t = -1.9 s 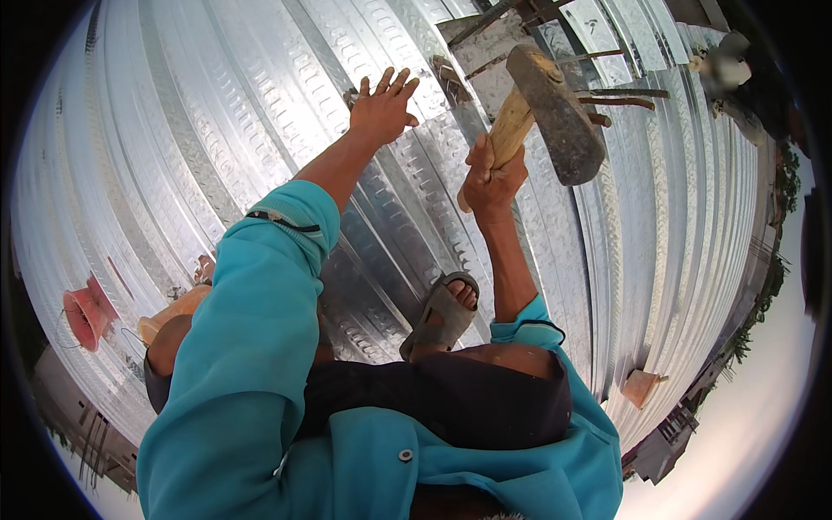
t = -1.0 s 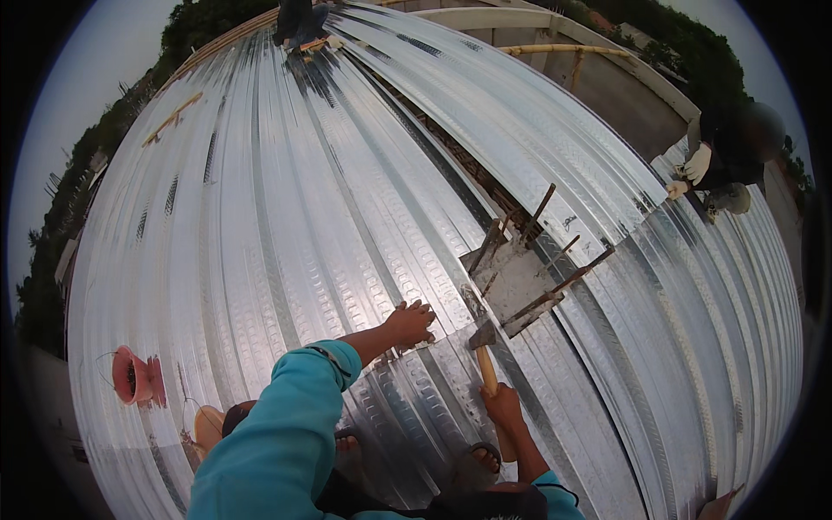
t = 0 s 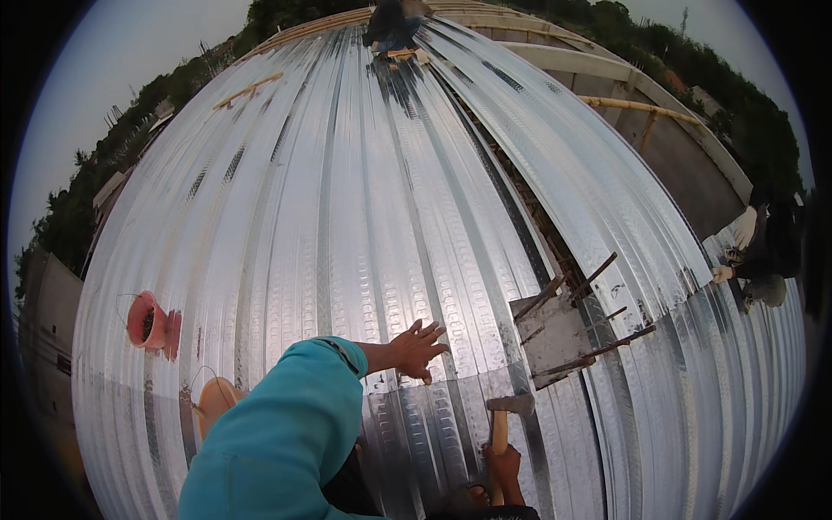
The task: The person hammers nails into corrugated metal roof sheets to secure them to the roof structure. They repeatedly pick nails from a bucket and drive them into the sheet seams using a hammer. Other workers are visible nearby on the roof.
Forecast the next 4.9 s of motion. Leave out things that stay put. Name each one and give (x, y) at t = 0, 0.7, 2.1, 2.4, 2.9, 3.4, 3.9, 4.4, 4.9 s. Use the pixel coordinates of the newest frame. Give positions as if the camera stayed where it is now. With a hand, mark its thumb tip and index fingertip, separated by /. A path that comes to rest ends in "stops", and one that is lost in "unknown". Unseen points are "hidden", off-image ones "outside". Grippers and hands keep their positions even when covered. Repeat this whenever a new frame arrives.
wooden-handled hatchet hammer: (501, 429) (496, 426) outside outside outside outside outside (695, 507) hidden
left hand: (430, 382)/(447, 346) (404, 361)/(402, 345) (109, 490)/(129, 480) (127, 509)/(141, 508) unknown

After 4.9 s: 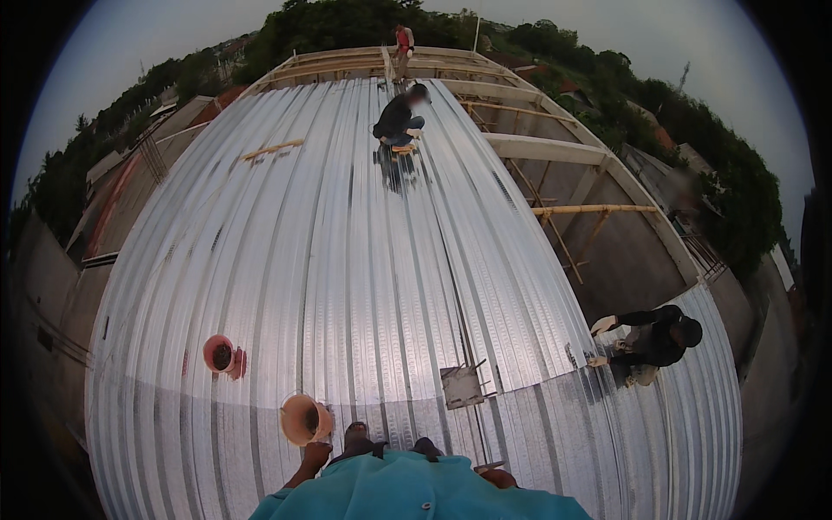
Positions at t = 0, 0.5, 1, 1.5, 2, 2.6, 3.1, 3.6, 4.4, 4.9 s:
wooden-handled hatchet hammer: (486, 468) (467, 449) (484, 460) (446, 429) (400, 401) (431, 426) (426, 446) (387, 396) (332, 257) (277, 275)
orange plastic bucket: (307, 420) (307, 420) (307, 420) (307, 420) (307, 420) (308, 424) (302, 423) (275, 402) (236, 386) (231, 385)
left hand: (328, 453)/(328, 454) (336, 457)/(336, 453) (338, 455)/(337, 455) (323, 427)/(322, 429) (298, 441)/(299, 446) (318, 424)/(320, 426) (293, 410)/(299, 415) (254, 386)/(261, 391) (213, 375)/(222, 382) (219, 368)/(223, 372)
right hand: (477, 468)/(477, 473) (467, 459)/(467, 463) (471, 467)/(472, 471) (443, 438)/(447, 442) (409, 422)/(420, 420) (428, 439)/(440, 441) (424, 461)/(436, 464) (387, 414)/(398, 417) (335, 272)/(341, 267) (287, 276)/(293, 272)

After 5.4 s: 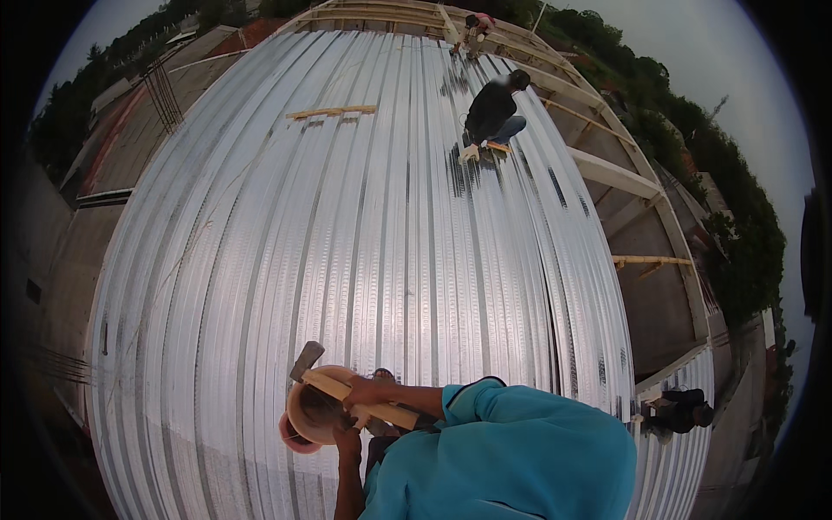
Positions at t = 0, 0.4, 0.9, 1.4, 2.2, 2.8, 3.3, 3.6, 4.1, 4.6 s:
wooden-handled hatchet hammer: (333, 385) (368, 339) (481, 342) (482, 353) (445, 321) (439, 291) (408, 224) (389, 178) (359, 128) (342, 135)
orange plastic bucket: (325, 404) (384, 331) (446, 378) (437, 378) (423, 339) (414, 298) (388, 232) (375, 183) (334, 137) (328, 144)
pink bucket of nails: (296, 438) (296, 438) (296, 438) (294, 425) (273, 391) (256, 302) (247, 240) (235, 216) (221, 166) (239, 120)
left hand: (357, 430)/(350, 415) (381, 387)/(376, 373) (323, 457)/(326, 458) (291, 430)/(298, 431) (244, 392)/(253, 391) (237, 293)/(244, 292) (221, 232)/(228, 239) (208, 208)/(216, 216) (210, 158)/(215, 159) (229, 108)/(231, 115)
right hand: (345, 409)/(344, 399) (377, 359)/(379, 353) (485, 354)/(490, 356) (492, 366)/(498, 364) (439, 341)/(446, 341) (427, 297)/(429, 304) (397, 228)/(400, 234) (382, 184)/(386, 187) (347, 131)/(356, 137) (334, 136)/(342, 141)

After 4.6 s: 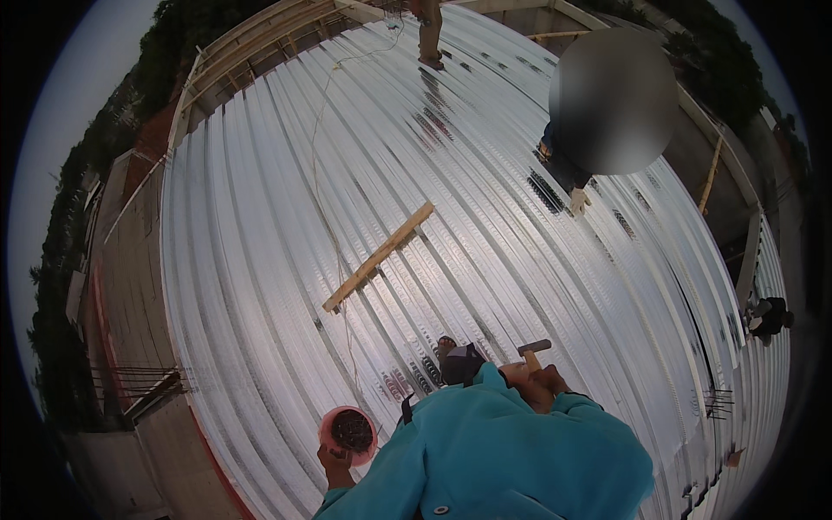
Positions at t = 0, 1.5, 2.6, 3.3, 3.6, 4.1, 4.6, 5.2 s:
wooden-handled hatchet hammer: (533, 361) (518, 237) (521, 176) (492, 146) (477, 151) (468, 160) (452, 151) (411, 157)
orange plastic bucket: (523, 382) (506, 242) (506, 181) (468, 150) (454, 150) (462, 143) (456, 134) (415, 137)
pink bucket of nails: (348, 434) (356, 208) (374, 148) (375, 118) (372, 108) (397, 92) (427, 83) (439, 89)
left hand: (322, 443)/(331, 440) (343, 190)/(347, 194) (364, 130)/(370, 133) (372, 103)/(373, 107) (376, 91)/(376, 94) (391, 69)/(389, 74) (424, 62)/(421, 64) (441, 75)/(437, 76)
right hand: (533, 376)/(544, 373) (509, 236)/(514, 244) (495, 168)/(497, 176) (463, 139)/(464, 146) (461, 153)/(461, 159) (458, 154)/(454, 163) (441, 142)/(436, 151) (404, 146)/(399, 152)

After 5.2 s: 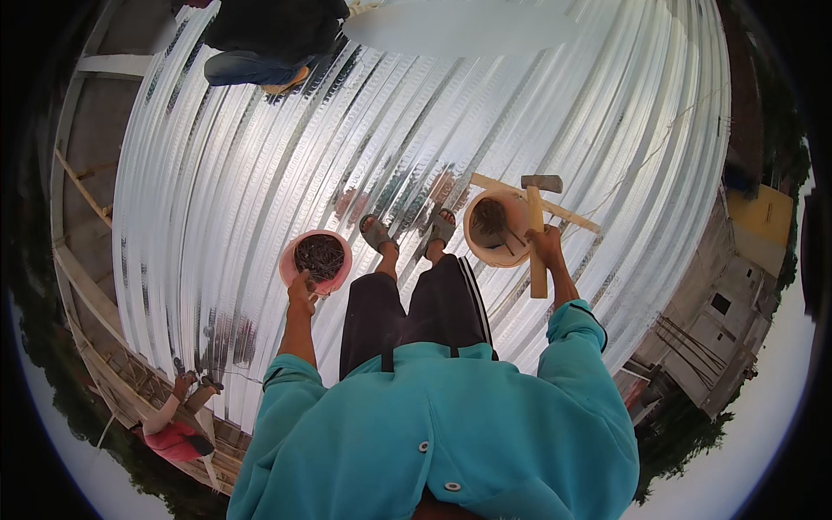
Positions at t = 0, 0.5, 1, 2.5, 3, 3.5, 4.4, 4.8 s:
wooden-handled hatchet hammer: (536, 216) (521, 247) (517, 263) (525, 259) (529, 258) (537, 246) (520, 218) (519, 220)
orange plastic bucket: (499, 227) (513, 229) (507, 251) (484, 247) stops
pink bucket of nails: (316, 261) (387, 218) (438, 194) (479, 132) stops
left hand: (307, 270)/(310, 276) (384, 227)/(382, 230) (439, 207)/(436, 209) (497, 120)/(493, 122) (489, 112)/(491, 106) (479, 133)/(477, 129) stops
right hand: (527, 233)/(531, 236) (511, 261)/(515, 262) (508, 277)/(513, 278) (510, 266)/(518, 268) (514, 266)/(521, 268) (519, 254)/(526, 255) (503, 228)/(511, 229) (503, 229)/(509, 230)

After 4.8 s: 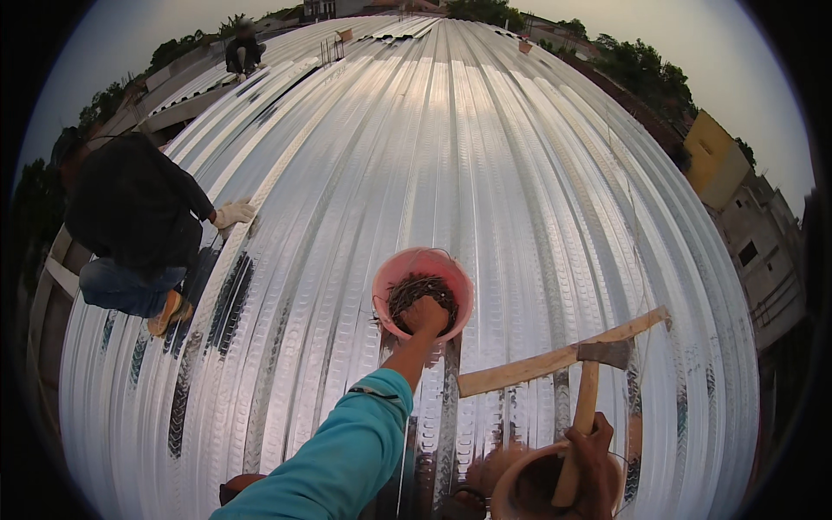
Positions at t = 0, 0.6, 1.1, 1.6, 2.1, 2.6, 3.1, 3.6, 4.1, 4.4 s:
wooden-handled hatchet hammer: (586, 396) (588, 391) (538, 337) (493, 364) (417, 387) (389, 361) (362, 411) (363, 427) (308, 379) (304, 376)
small bunch of nails: hidden (431, 310) (267, 312) (273, 364) (281, 406) (281, 403) (307, 355) (306, 360) (308, 365) (312, 366)
left hand: (442, 309)/(429, 307) (439, 296)/(447, 296) (280, 298)/(282, 294) (269, 368)/(270, 364) (268, 416)/(274, 415) (272, 408)/(280, 408) (309, 358)/(311, 355) (310, 363)/(311, 359) stops
right hand: (569, 433)/(580, 425) (571, 420)/(578, 414) (540, 373)/(542, 361) (503, 396)/(503, 374) (426, 431)/(436, 402) (369, 397)/(394, 393) (336, 433)/(354, 431) (339, 442)/(352, 436) (296, 392)/(316, 384) (289, 386)/(306, 389)

